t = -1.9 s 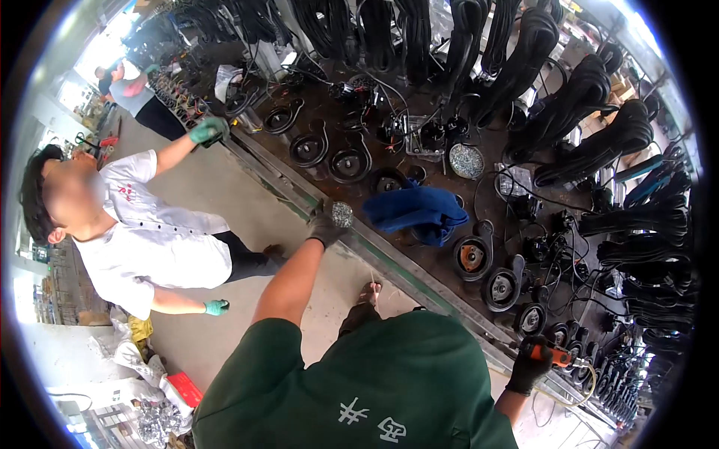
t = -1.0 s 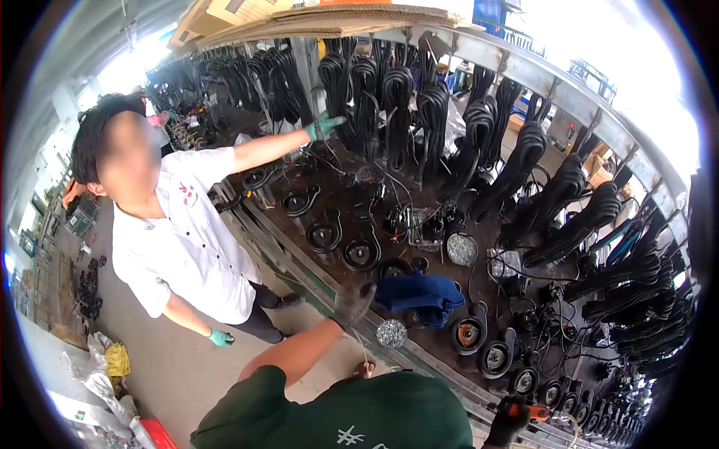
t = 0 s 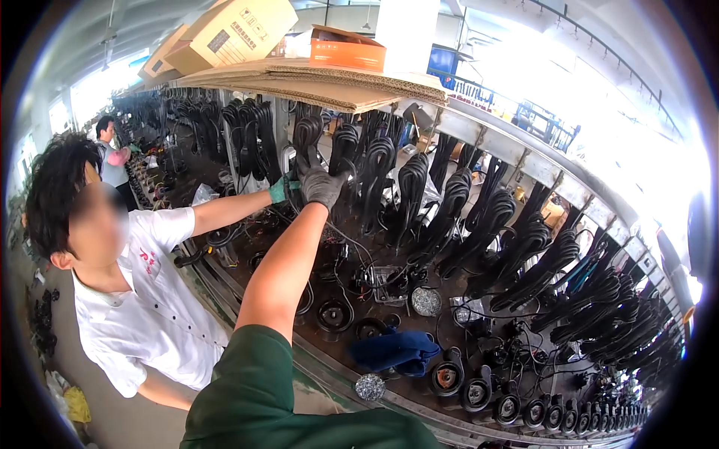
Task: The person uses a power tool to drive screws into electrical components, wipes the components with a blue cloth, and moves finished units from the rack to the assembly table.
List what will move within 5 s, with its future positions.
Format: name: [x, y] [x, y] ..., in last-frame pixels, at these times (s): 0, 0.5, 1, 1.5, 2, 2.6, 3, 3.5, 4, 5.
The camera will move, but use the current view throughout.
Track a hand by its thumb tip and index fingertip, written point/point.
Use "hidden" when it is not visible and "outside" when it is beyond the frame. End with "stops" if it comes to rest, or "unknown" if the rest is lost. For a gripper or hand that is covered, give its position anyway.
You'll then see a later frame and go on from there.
left hand: [348, 174]/[308, 146] [358, 180]/[326, 161] [393, 206]/[389, 187] [472, 252]/[450, 214] [510, 271]/[514, 242] [486, 311]/[485, 300] [421, 285]/[415, 273] [226, 135]/[202, 137] [321, 115]/[305, 114] [381, 195]/[362, 180]
right hand: outside/[508, 438] outside/[505, 446] [509, 445]/[509, 435] [515, 433]/[512, 427] [510, 436]/[512, 431] [527, 437]/[524, 432] [519, 421]/[518, 422] [515, 413]/[514, 411] [515, 417]/[514, 412] [523, 426]/[525, 414]

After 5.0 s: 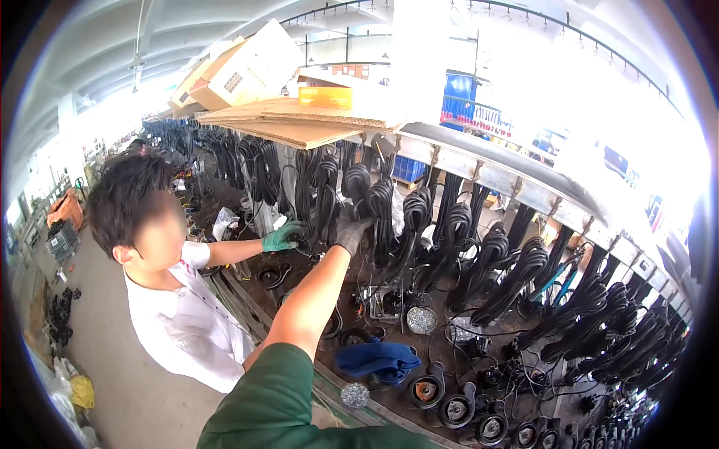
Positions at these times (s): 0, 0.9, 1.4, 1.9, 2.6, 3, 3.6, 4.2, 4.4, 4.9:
coiled black power cable with end cap: [483, 265] [483, 265] [483, 265] [486, 265] [352, 332] [292, 278] [360, 221] [360, 221] [303, 226] [322, 197]
left hand: [372, 218]/[358, 205] [382, 404]/[384, 400] [434, 372]/[434, 368] [490, 294]/[483, 279] [329, 295]/[338, 292] [292, 286]/[297, 284] [495, 379]/[504, 372] [482, 352]/[480, 349] [455, 351]/[455, 348] [443, 341]/[445, 340]
right hand: outside/[513, 437] outside/[503, 441] outside/[512, 446] outside outside outside outside outside outside outside

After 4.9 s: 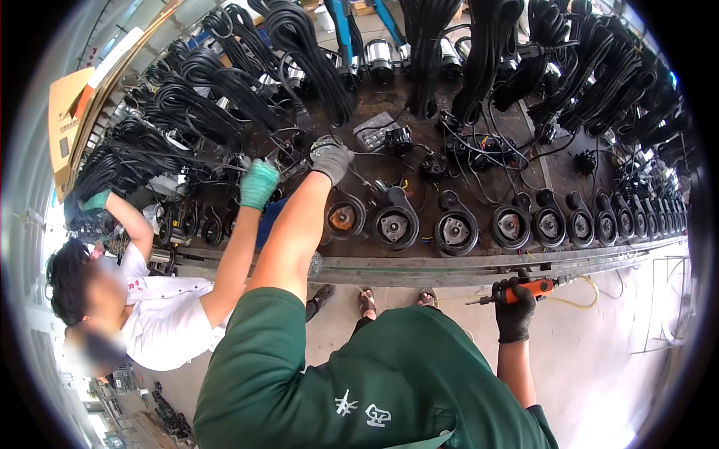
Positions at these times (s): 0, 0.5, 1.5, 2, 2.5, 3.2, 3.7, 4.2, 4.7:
orange pneumatic screwdriver: [528, 290] [532, 292] [525, 281] [543, 326] [556, 310] [585, 275] [632, 306] [602, 270] [579, 145]
coiled black power cable with end cap: [112, 171] [92, 182] hidden hidden hidden hidden hidden hidden hidden
coiled black power cable with plug: [570, 73] [570, 73] [570, 73] [570, 73] [590, 115] [631, 137] [617, 130] [633, 119] hidden
left hand: [344, 160]/[348, 157] [264, 163]/[264, 157] [434, 233]/[435, 227] [569, 105]/[555, 84] [531, 191]/[529, 180] [460, 206]/[457, 204] [502, 115]/[498, 119] [551, 96]/[555, 107] [174, 272]/[210, 243]
right hand: [517, 292]/[520, 272] [523, 291]/[526, 274] [512, 285]/[514, 263] [532, 322]/[539, 305] [552, 308]/[546, 286] [584, 283]/[563, 265] [646, 306]/[638, 295] [608, 264]/[596, 249] [570, 142]/[563, 127]

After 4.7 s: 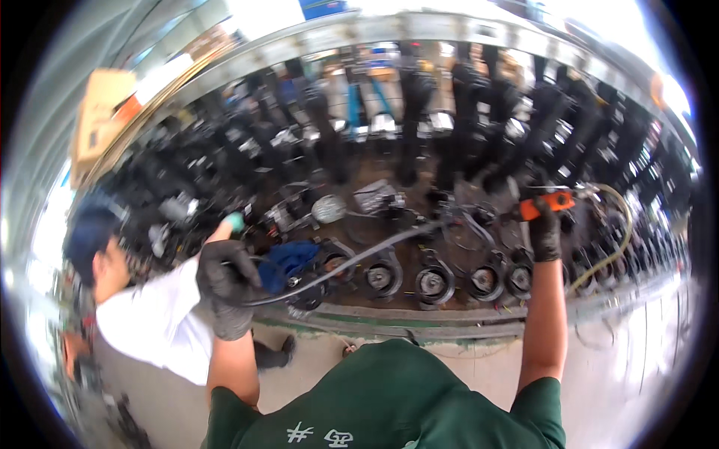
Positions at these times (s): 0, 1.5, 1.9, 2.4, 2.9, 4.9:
orange pneumatic screwdriver: [546, 204] [238, 277] [335, 256] [408, 302] [424, 323] [404, 285]
coiled black power cable with plug: hidden [172, 278] [164, 277] [195, 282] [228, 292] [226, 285]
left hand: [213, 256]/[240, 248] [217, 277]/[218, 262] [190, 266]/[184, 263] [209, 273]/[208, 272] [237, 290]/[238, 295] [332, 309]/[336, 308]
right hand: [537, 203]/[533, 191] [230, 297]/[224, 260] [320, 262]/[323, 238] [396, 301]/[397, 285] [419, 317]/[416, 307] [389, 295]/[398, 266]

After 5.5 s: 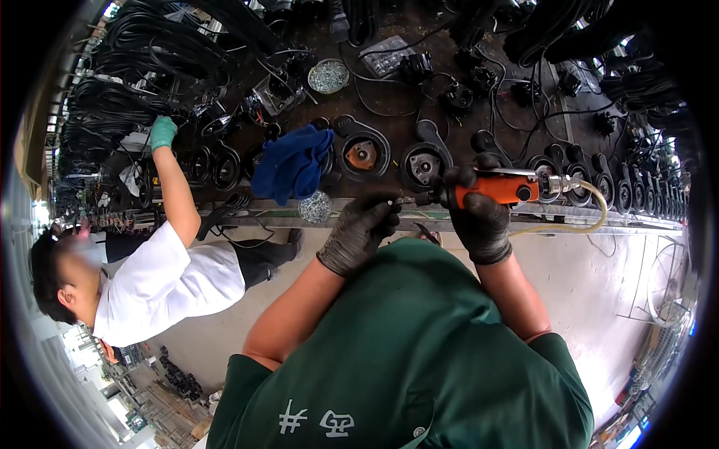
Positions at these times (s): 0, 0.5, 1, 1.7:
orange pneumatic screwdriver: [494, 190] [485, 181] [495, 162] [476, 140]
small silver screw: [394, 202] [395, 196] [397, 175] [390, 160]
left hand: [384, 205]/[393, 198] [386, 200]/[393, 198] [365, 161]/[364, 147] [370, 166]/[362, 149]
right hand: [476, 205]/[483, 158] [467, 196]/[472, 152] [478, 167]/[483, 134] [456, 146]/[458, 108]

